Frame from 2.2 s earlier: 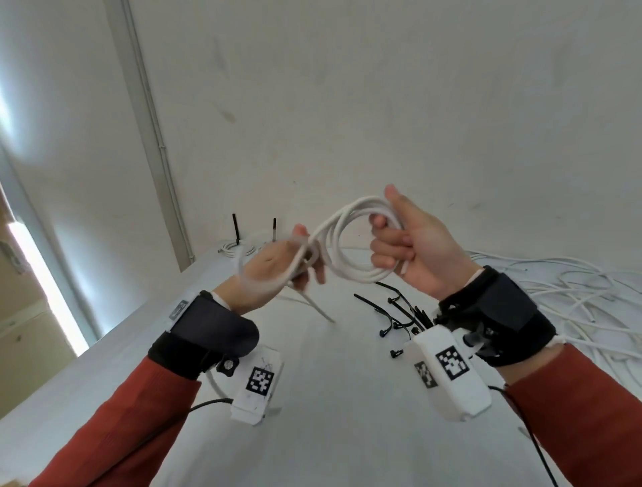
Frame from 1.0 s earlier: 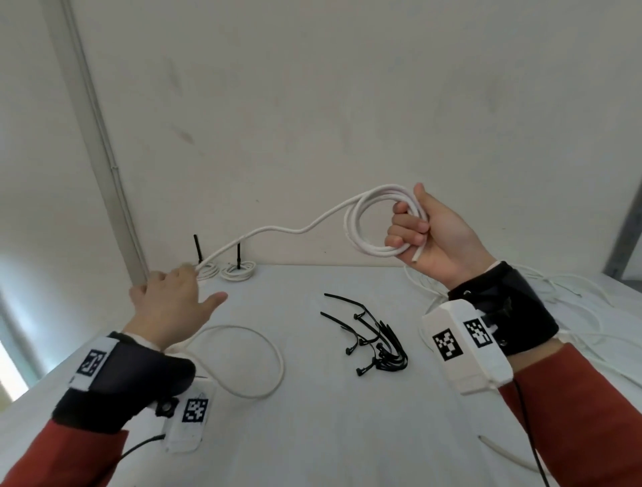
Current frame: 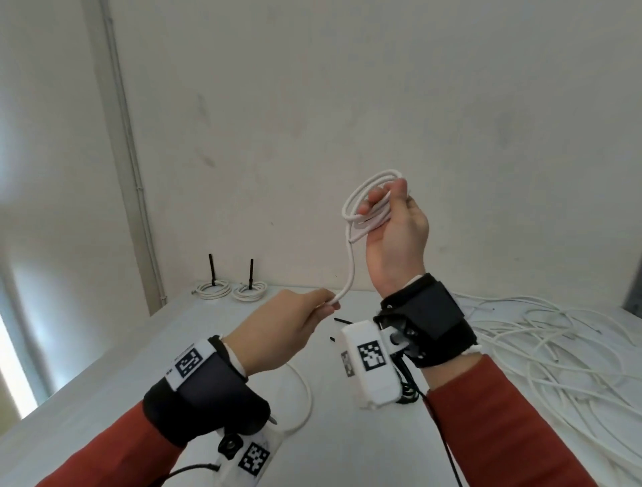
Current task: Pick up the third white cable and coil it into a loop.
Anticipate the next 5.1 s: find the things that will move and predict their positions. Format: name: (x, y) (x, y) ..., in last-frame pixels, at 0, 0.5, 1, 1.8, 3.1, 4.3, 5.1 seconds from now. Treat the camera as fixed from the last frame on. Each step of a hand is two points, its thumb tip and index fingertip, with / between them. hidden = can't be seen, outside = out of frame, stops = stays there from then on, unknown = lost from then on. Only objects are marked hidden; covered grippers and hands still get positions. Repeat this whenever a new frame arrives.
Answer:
white cable: (371, 203) (352, 212) (380, 220) (434, 181) (316, 285) (311, 270) (314, 272)
left hand: (332, 302)/(337, 307) (326, 274)/(331, 282) (296, 244)/(302, 264) (316, 306)/(304, 307) (307, 240)/(302, 266) (327, 218)/(308, 249) (333, 232)/(309, 250)
right hand: (398, 181)/(386, 191) (392, 194)/(372, 197) (419, 203)/(411, 210) (402, 186)/(402, 188) (342, 220)/(326, 255) (360, 203)/(359, 250) (352, 241)/(338, 256)

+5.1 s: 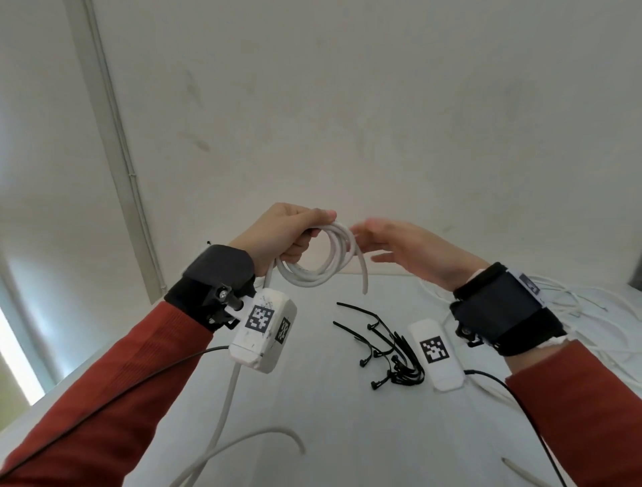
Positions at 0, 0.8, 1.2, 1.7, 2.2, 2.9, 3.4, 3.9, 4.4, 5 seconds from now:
white cable: (315, 255) (338, 249) (404, 180) (468, 157) (434, 167) (327, 265) (361, 254) (359, 262) (398, 188) (370, 206)
left hand: (334, 213)/(310, 233) (342, 169)/(322, 199) (330, 228)/(327, 249) (279, 236)/(262, 257) (314, 301)/(296, 296) (278, 248)/(270, 249) (244, 264)/(249, 284) (224, 230)/(229, 251) (243, 282)/(238, 288) (301, 283)/(292, 277)
right hand: (355, 222)/(340, 239) (353, 196)/(361, 237) (437, 140)/(441, 171) (516, 134)/(516, 149) (418, 154)/(400, 170) (306, 278)/(329, 299) (379, 202)/(383, 242) (381, 203)/(386, 251) (443, 160)/(425, 165) (336, 218)/(341, 235)

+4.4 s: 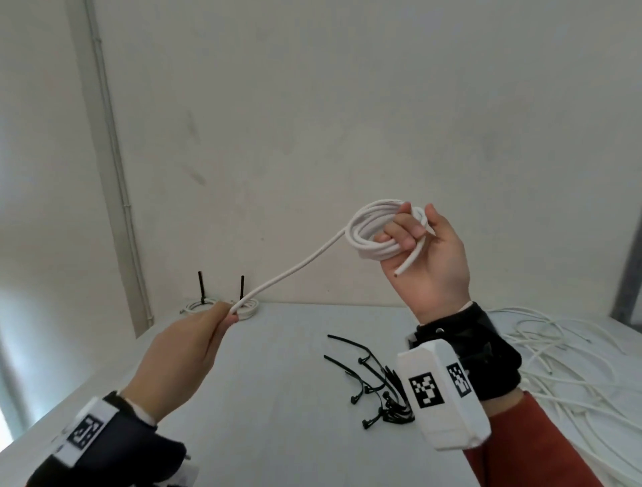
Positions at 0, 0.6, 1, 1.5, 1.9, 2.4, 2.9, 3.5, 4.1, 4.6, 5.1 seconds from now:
white cable: (384, 229) (359, 245) (318, 312) (332, 287) (394, 239) (391, 246) (327, 290) (333, 281) (389, 245) (357, 257) (325, 300)
left hand: (235, 318)/(229, 323) (292, 321)/(284, 314) (291, 275)/(284, 275) (289, 256)/(303, 246) (297, 279)/(304, 268) (336, 301)/(337, 298) (320, 293)/(318, 293) (304, 261)/(322, 258) (338, 299)/(340, 295) (346, 298)/(339, 302) (338, 284)/(332, 282)
right hand: (425, 204)/(409, 208) (327, 255)/(331, 271) (326, 280)/(313, 339) (382, 233)/(353, 289) (444, 219)/(416, 228) (369, 248)/(366, 258) (328, 277)/(324, 319) (368, 257)/(348, 294) (415, 225)/(394, 238) (333, 271)/(337, 274) (344, 252)/(331, 314)

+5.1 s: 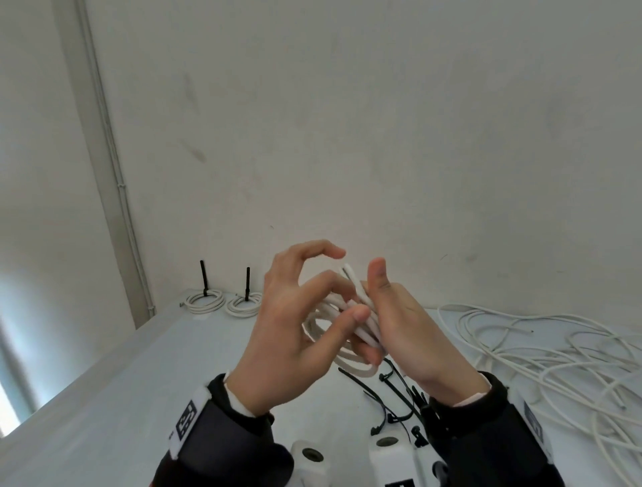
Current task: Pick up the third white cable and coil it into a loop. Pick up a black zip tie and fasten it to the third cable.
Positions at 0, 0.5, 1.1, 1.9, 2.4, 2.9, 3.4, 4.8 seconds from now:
white cable: (346, 326) (357, 349) (342, 350) (357, 346) (354, 356) (333, 357) (315, 353) (327, 339)
black zip tie: (367, 391) (367, 391) (367, 391) (367, 391) (367, 391) (367, 391) (359, 385) (319, 298)
left hand: (365, 306)/(356, 300) (356, 300)/(343, 319) (329, 270)/(339, 300) (358, 298)/(358, 294) (345, 285)/(347, 314) (318, 304)/(314, 325) (303, 300)/(300, 322) (310, 279)/(312, 304)
right hand: (375, 259)/(352, 341) (386, 252)/(357, 317) (338, 284)/(342, 293) (378, 262)/(381, 284) (367, 285)/(373, 294) (377, 318)/(379, 325) (376, 434)/(371, 416) (334, 319)/(335, 308)

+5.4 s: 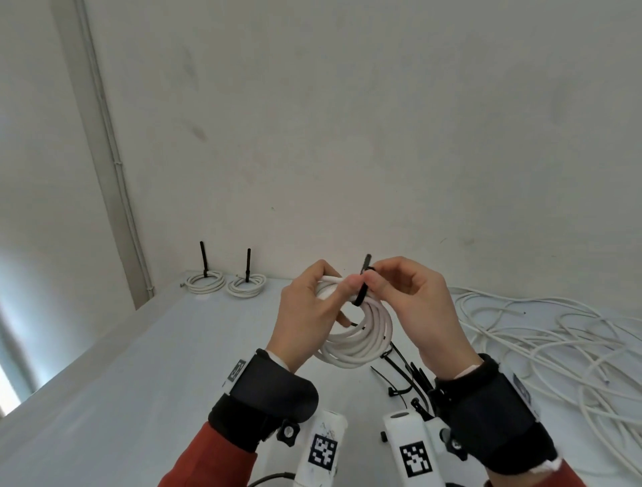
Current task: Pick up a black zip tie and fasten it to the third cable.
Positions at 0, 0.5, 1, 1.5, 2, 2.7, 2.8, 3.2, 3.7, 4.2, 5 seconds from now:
white cable: (353, 325) (363, 330) (364, 332) (365, 335) (357, 340) (346, 337) (343, 334) (358, 336) (344, 291) (340, 296) (342, 290)
black zip tie: (363, 283) (375, 279) (374, 276) (377, 278) (382, 289) (378, 293) (377, 293) (389, 297) (367, 283) (368, 281) (366, 298)
left hand: (362, 275)/(344, 291) (381, 286)/(356, 292) (376, 279)/(357, 293) (376, 285)/(360, 294) (379, 296)/(359, 302) (379, 302)/(354, 300) (378, 304)/(352, 299) (396, 324)/(364, 304) (375, 307)/(343, 283) (369, 293)/(339, 275) (367, 299)/(340, 278)
right hand: (364, 276)/(366, 274) (395, 261)/(392, 269) (389, 274)/(385, 262) (386, 277)/(381, 265) (395, 274)/(381, 278) (386, 276)/(376, 281) (387, 276)/(378, 258) (391, 287)/(389, 243) (380, 274)/(370, 295) (379, 289)/(366, 292) (370, 293)/(348, 313)

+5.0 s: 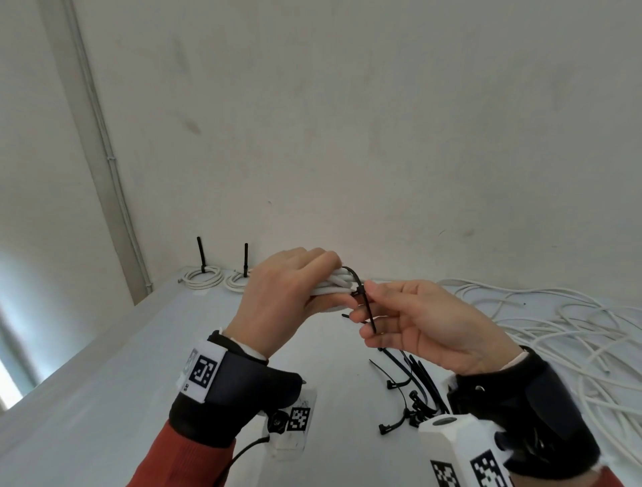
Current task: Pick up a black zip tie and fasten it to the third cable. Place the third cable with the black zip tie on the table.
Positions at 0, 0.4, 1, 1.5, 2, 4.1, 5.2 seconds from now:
white cable: (336, 283) (345, 298) (335, 307) (343, 309) (346, 314) (286, 285) (286, 285)
black zip tie: (360, 291) (368, 297) (359, 283) (361, 275) (365, 280) (289, 268) (289, 268)
left hand: (362, 292)/(334, 271) (373, 295)/(344, 283) (366, 287)/(336, 271) (361, 274)/(338, 273) (367, 276)/(346, 275) (273, 282)/(265, 273) (516, 397)/(521, 390)
right hand: (366, 286)/(344, 306) (371, 287)/(362, 312) (363, 289)/(364, 282) (368, 276)/(374, 277) (383, 268)/(383, 274) (299, 288)/(317, 276) (563, 417)/(567, 422)

